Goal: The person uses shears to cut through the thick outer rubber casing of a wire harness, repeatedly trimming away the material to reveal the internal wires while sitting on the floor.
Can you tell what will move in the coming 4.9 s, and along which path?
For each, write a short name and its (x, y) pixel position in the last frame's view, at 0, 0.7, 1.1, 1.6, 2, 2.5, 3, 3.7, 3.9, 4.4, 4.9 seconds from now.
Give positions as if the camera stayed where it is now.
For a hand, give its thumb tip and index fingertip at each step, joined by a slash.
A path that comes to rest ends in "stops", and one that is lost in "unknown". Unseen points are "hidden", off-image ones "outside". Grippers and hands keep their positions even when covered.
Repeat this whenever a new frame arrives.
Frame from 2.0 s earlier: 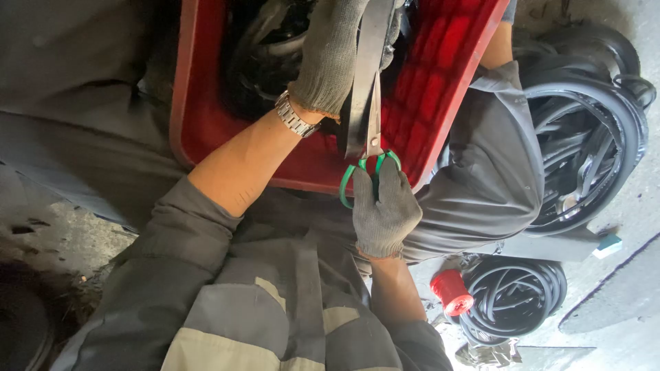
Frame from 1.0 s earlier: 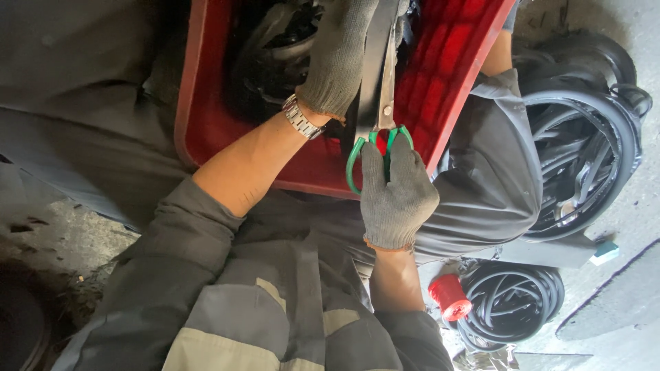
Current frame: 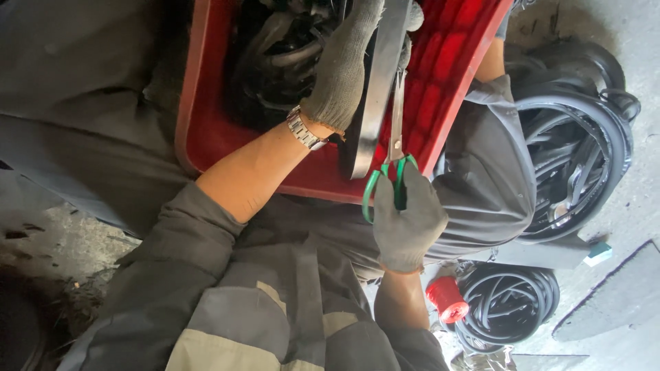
green-handled shears: (396, 146) (428, 124) (390, 148) (546, 246) (578, 274) (513, 282) outside (470, 240) (486, 207) (530, 225) outside
smooth black rubber ring: (376, 77) (385, 81) (406, 53) (397, 110) (381, 92) (397, 107) (569, 343) outside outside outside hidden
black rubber ring with ragged flash: hidden hidden hidden (505, 185) (505, 185) (505, 185) (505, 185) (505, 185) (505, 185) (547, 171) (653, 249)
left hand: (367, 9)/(401, 13) (379, 28)/(408, 23) (411, 107)/(408, 87) (339, 65)/(318, 37) outside outside (417, 26)/(393, 43) (420, 111)/(393, 115) (425, 143)/(399, 144) (430, 141)/(414, 147) (461, 163)/(449, 170)
right hand: (387, 176)/(404, 159) (403, 146)/(427, 126) (372, 181)/(393, 171) (497, 301)/(490, 257) (534, 307)/(516, 269) (519, 281)/(506, 265) outside (472, 234)/(459, 236) (481, 204)/(467, 211) (520, 218)/(513, 225) outside

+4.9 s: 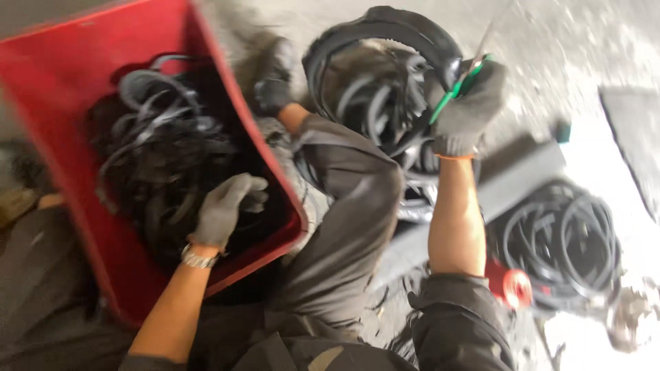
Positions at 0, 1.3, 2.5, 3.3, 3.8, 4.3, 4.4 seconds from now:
green-handled shears: (474, 64) (250, 181) (224, 81) (235, 208) (326, 189) (329, 169) (330, 164)
black rubber ring with ragged flash: (382, 93) (150, 194) (214, 188) (211, 159) (231, 194) (313, 199) (307, 195)
left hand: (242, 177)/(261, 183) (138, 154)/(138, 157) (208, 229)/(218, 236) (216, 184)/(230, 185) (90, 146)/(110, 153) (45, 123)/(51, 125) (28, 117)/(44, 122)
right hand: (430, 74)/(471, 69) (213, 239)/(198, 184) (209, 82)/(204, 84) (218, 218)/(224, 202) (308, 212)/(303, 193) (336, 167)/(333, 147) (337, 159)/(334, 138)

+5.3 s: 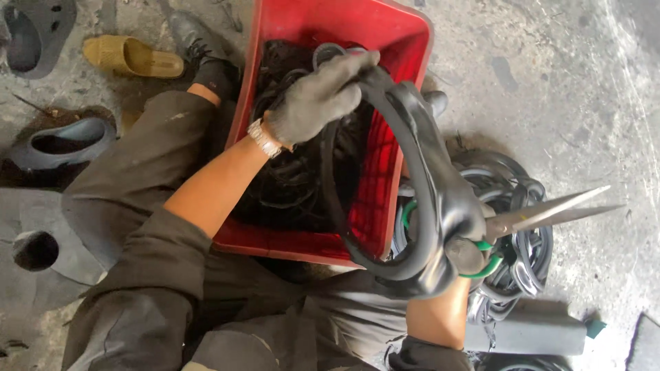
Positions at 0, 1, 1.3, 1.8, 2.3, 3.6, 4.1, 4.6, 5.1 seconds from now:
green-handled shears: (497, 227) (489, 220) (453, 222) (461, 220) (461, 218) (462, 247) (464, 177) (385, 170) (424, 202)
black rubber ring with ragged flash: (397, 180) (401, 199) (387, 195) (391, 193) (392, 192) (386, 209) (332, 150) (352, 162) (347, 149)
left hand: (359, 95)/(371, 56) (337, 183)/(311, 179) (355, 174)/(334, 172) (336, 181)/(338, 175) (356, 172)/(350, 165) (362, 150)/(370, 136) (289, 79)/(291, 82) (336, 145)/(340, 153) (344, 174)/(335, 161)
right hand: (452, 207)/(455, 192) (442, 211)/(444, 198) (428, 221)/(428, 209) (423, 220)/(423, 209) (423, 218)/(423, 207) (420, 216)/(418, 206) (431, 181)/(436, 177) (363, 178)/(358, 168) (406, 190)/(393, 184)

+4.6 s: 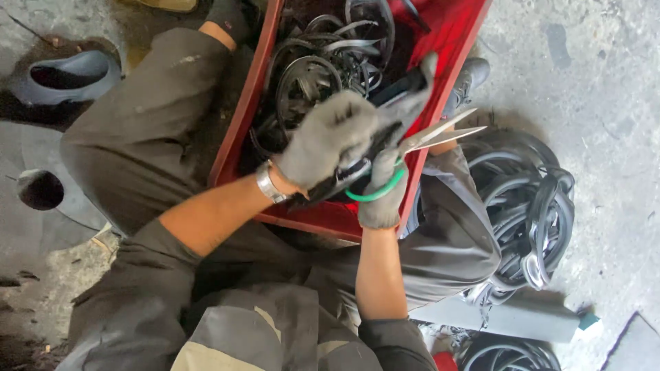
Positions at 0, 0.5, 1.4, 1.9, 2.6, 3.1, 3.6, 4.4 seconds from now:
green-handled shears: (409, 145) (455, 190) (408, 138) (566, 181) (545, 141) (419, 145) (574, 99) (528, 104)
black rubber ring with ragged flash: (376, 134) (385, 127) (360, 138) (450, 147) (442, 129) (394, 111) (471, 96) (437, 104)
left hand: (366, 115)/(368, 124) (379, 156)/(369, 140) (379, 195)/(376, 168) (239, 114)/(229, 110) (372, 200)/(363, 179) (375, 185)/(370, 170) (261, 215)/(258, 208) (358, 165)/(355, 157)
right hand: (385, 152)/(378, 138) (437, 175)/(422, 165) (376, 173)/(371, 150) (510, 195)/(520, 175) (533, 152)/(502, 140) (388, 150)/(373, 146) (585, 70)/(553, 68) (512, 114)/(483, 93)

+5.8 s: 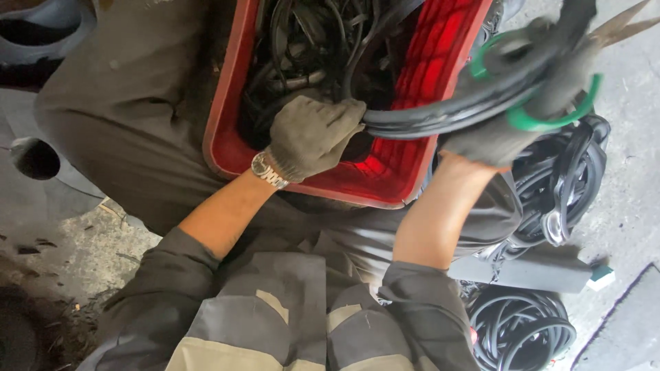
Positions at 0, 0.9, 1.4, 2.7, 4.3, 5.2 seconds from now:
green-handled shears: (583, 49) (620, 111) (599, 56) (436, 142) (420, 114) (409, 151)
black rubber ring with ragged flash: (459, 62) (502, 87) (467, 82) (373, 86) (389, 87) (361, 84)
left hand: (358, 127)/(361, 106) (286, 134)/(284, 134) (351, 111)/(349, 111) (339, 43)/(416, 33) (362, 5)/(388, 27) (343, 27)/(392, 49)
right hand: (578, 41)/(552, 20) (575, 107)/(572, 98) (518, 92)/(519, 87) (396, 166)/(386, 140) (389, 139)/(403, 126) (396, 175)/(407, 162)

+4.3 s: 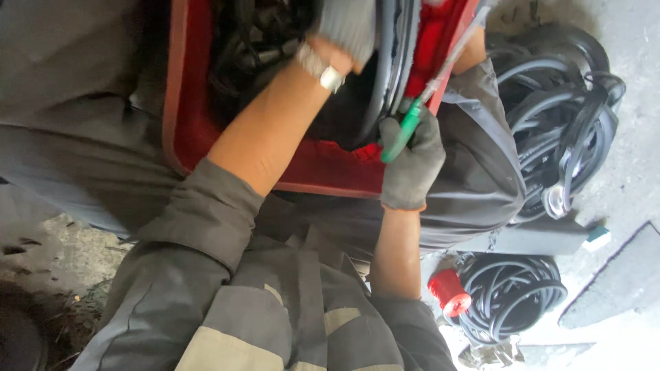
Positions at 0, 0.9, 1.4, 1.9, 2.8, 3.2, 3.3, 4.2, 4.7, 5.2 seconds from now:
green-handled shears: (426, 95) (410, 140) (384, 146) (380, 142) (375, 132) (377, 126) (378, 125) (385, 103) (433, 114) (389, 137)
black rubber ring with ragged flash: (390, 57) (357, 67) (359, 68) (360, 64) (359, 63) (359, 64) (359, 64) (366, 67) (358, 70) (340, 75)
left hand: outside outside/(398, 19) outside/(396, 14) (350, 1)/(390, 36) (343, 6)/(383, 27) (348, 3)/(388, 40) (350, 4)/(389, 43) (360, 14)/(397, 59) outside/(390, 39) outside/(362, 17)
right hand: (388, 123)/(404, 108) (395, 168)/(408, 152) (374, 171)/(394, 158) (368, 165)/(393, 152) (360, 154)/(384, 150) (362, 150)/(389, 141) (363, 149)/(390, 140) (372, 133)/(396, 125) (435, 134)/(415, 136) (389, 167)/(379, 159)

